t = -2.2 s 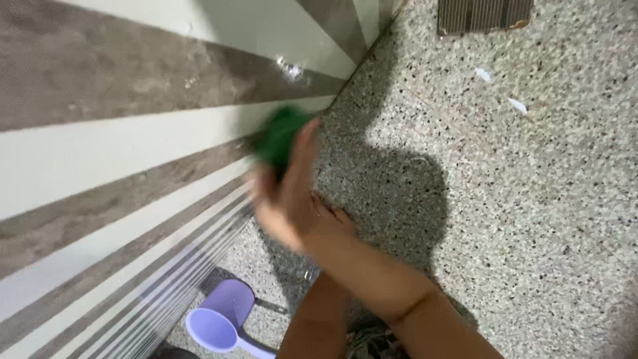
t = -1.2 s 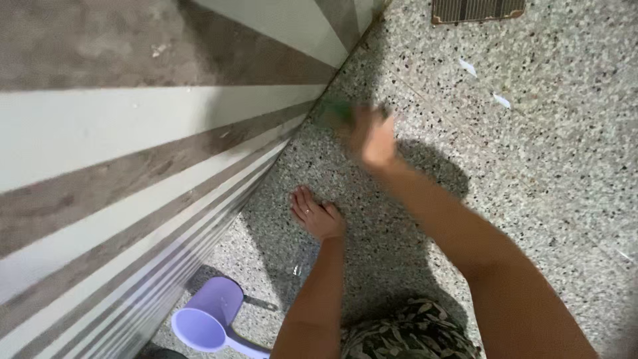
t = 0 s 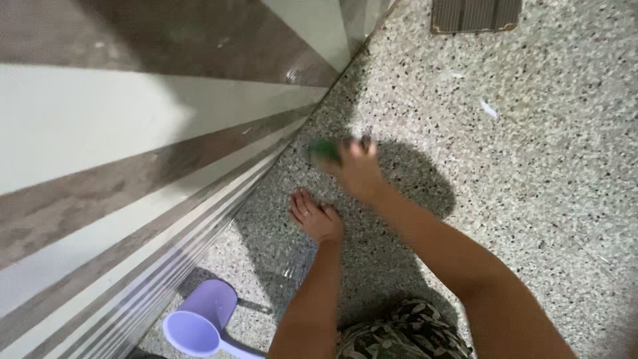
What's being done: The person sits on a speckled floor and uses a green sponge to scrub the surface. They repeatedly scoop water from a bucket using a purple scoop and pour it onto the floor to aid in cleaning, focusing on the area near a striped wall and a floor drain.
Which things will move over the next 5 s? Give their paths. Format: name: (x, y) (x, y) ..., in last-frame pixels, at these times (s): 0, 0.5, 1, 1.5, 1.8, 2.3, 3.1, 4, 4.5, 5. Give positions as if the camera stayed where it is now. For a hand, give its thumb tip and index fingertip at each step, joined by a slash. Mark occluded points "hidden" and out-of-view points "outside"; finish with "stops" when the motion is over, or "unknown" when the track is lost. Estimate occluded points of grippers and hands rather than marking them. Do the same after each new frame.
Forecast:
green scrub brush: (329, 152) (361, 183) (370, 202) (363, 225) (347, 261) (345, 266) (370, 284) (381, 264) (433, 210) (443, 233)
purple plastic water scoop: (200, 320) (200, 320) (200, 320) (200, 320) (200, 320) (200, 320) (200, 320) (200, 320) (200, 320) (208, 309)
left hand: (322, 203)/(300, 190) (320, 206)/(300, 191) (318, 210)/(303, 195) (336, 259)/(328, 245) (325, 292)/(308, 281) (324, 289)/(304, 277) (320, 291)/(303, 277) (314, 297)/(299, 285) (263, 338)/(273, 327) (254, 324)/(263, 325)
right hand: (347, 161)/(320, 150) (380, 188)/(350, 177) (386, 204)/(362, 197) (379, 234)/(362, 230) (355, 260)/(357, 247) (362, 272)/(341, 271) (386, 287)/(370, 286) (394, 273)/(392, 269) (428, 230)/(430, 210) (453, 230)/(435, 221)

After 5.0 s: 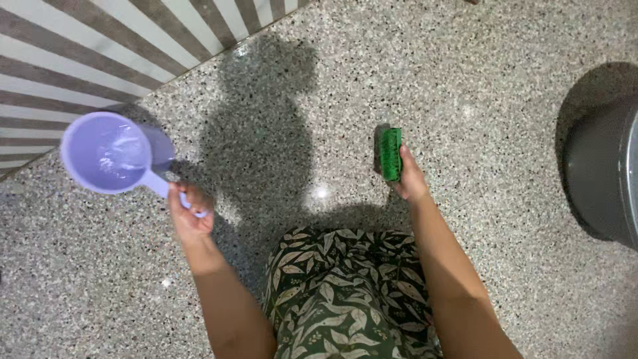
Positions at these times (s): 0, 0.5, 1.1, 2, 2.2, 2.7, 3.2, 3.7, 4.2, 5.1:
green scrub brush: (392, 154) (381, 142) (381, 146) (446, 159) (387, 204) (422, 175) (455, 107) (460, 67) (405, 51) (427, 31)
purple plastic water scoop: (115, 153) (288, 116) (319, 104) (326, 97) stops
left hand: (171, 186)/(183, 190) (299, 188)/(292, 204) (320, 168)/(318, 176) (366, 179)/(353, 158) (366, 178)/(354, 156) (364, 179)/(351, 158) (373, 164)/(363, 150) (396, 80)/(387, 60) (389, 82)/(378, 63) (389, 82)/(377, 63)
right hand: (402, 147)/(387, 144) (385, 140)/(390, 128) (380, 160)/(383, 149) (423, 180)/(431, 162) (395, 204)/(395, 192) (412, 180)/(427, 167) (439, 113)/(449, 114) (453, 72)/(470, 73) (406, 48)/(420, 48) (428, 27)/(439, 21)

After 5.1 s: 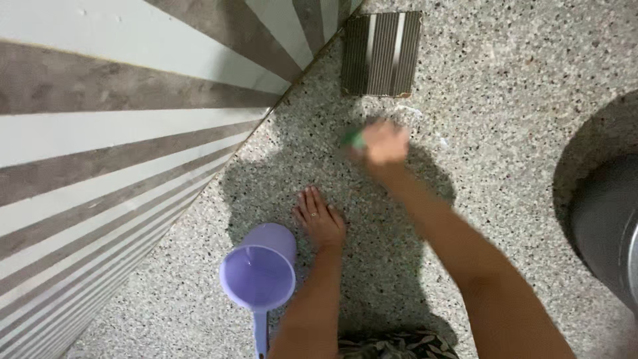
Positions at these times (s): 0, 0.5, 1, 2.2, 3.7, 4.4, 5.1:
green scrub brush: (356, 141) (350, 89) (396, 1) (403, 148) (387, 25) (407, 55) (415, 111)
brown striped square tile: (381, 54) (381, 54) (378, 57) (320, 149) stops
left hand: (329, 205)/(313, 188) (329, 205)/(313, 188) (329, 206)/(312, 188) (348, 216)/(343, 206) (385, 173)/(379, 158) stops
right hand: (356, 137)/(367, 126) (349, 87)/(373, 76) (386, 9)/outside (405, 146)/(418, 141) (374, 49)/(383, 44) (400, 59)/(410, 53) (400, 120)/(417, 97)

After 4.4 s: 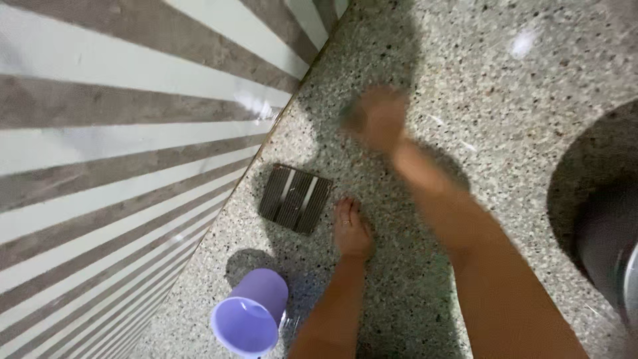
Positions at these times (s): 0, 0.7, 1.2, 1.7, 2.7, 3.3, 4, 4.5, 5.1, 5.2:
green scrub brush: (352, 114) (367, 163) (359, 177) (369, 174) (357, 223) (341, 310) (361, 261) (370, 252) (378, 307) (398, 303)
left hand: (361, 216)/(356, 202) (360, 216)/(355, 202) (358, 218)/(353, 202) (357, 214)/(349, 204) (343, 311)/(332, 291) stops
right hand: (343, 120)/(357, 109) (353, 174)/(368, 150) (349, 190)/(356, 167) (360, 179)/(376, 166) (348, 237)/(359, 232) (328, 318)/(344, 295) (342, 272)/(365, 263) (351, 262)/(373, 248) (373, 305)/(386, 290) (389, 304)/(407, 294)

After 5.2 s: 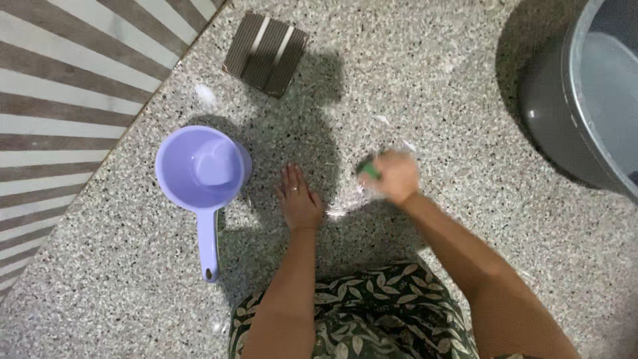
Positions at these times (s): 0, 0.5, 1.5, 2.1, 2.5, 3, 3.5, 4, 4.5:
green scrub brush: (370, 170) (411, 143) (415, 124) (401, 119) (402, 73) (387, 65) (403, 4) outside outside
left hand: (310, 189)/(296, 166) (308, 187)/(296, 164) (335, 167)/(328, 147) (360, 73)/(356, 46) (360, 70)/(352, 45) (358, 73)/(351, 49) (357, 74)/(349, 53) (358, 81)/(346, 61) (359, 86)/(347, 68)
right hand: (361, 167)/(378, 162) (389, 149)/(405, 153) (400, 135)/(417, 137) (389, 120)/(410, 111) (392, 75)/(416, 80) (378, 66)/(401, 60) (390, 3)/(410, 1) (361, 5)/(389, 3) outside

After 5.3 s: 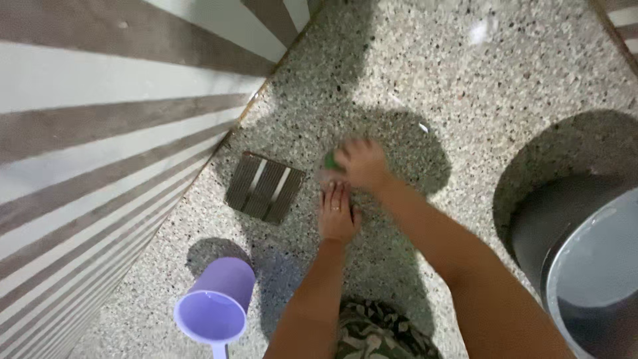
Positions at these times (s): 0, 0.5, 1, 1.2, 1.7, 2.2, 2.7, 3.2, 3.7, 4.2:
green scrub brush: (335, 161) (388, 111) (432, 109) (404, 165) (410, 191) (407, 174) (390, 110) (389, 9) outside outside
left hand: (354, 204)/(344, 184) (355, 204)/(345, 184) (357, 205)/(346, 184) (357, 204)/(346, 183) (356, 202)/(345, 184) (358, 190)/(349, 175) (358, 143)/(352, 129) stops
right hand: (323, 166)/(343, 147) (369, 128)/(391, 123) (408, 111)/(425, 119) (398, 159)/(420, 154) (397, 197)/(422, 177) (398, 170)/(419, 162) (384, 111)/(410, 106) (370, 24)/(381, 31) outside outside

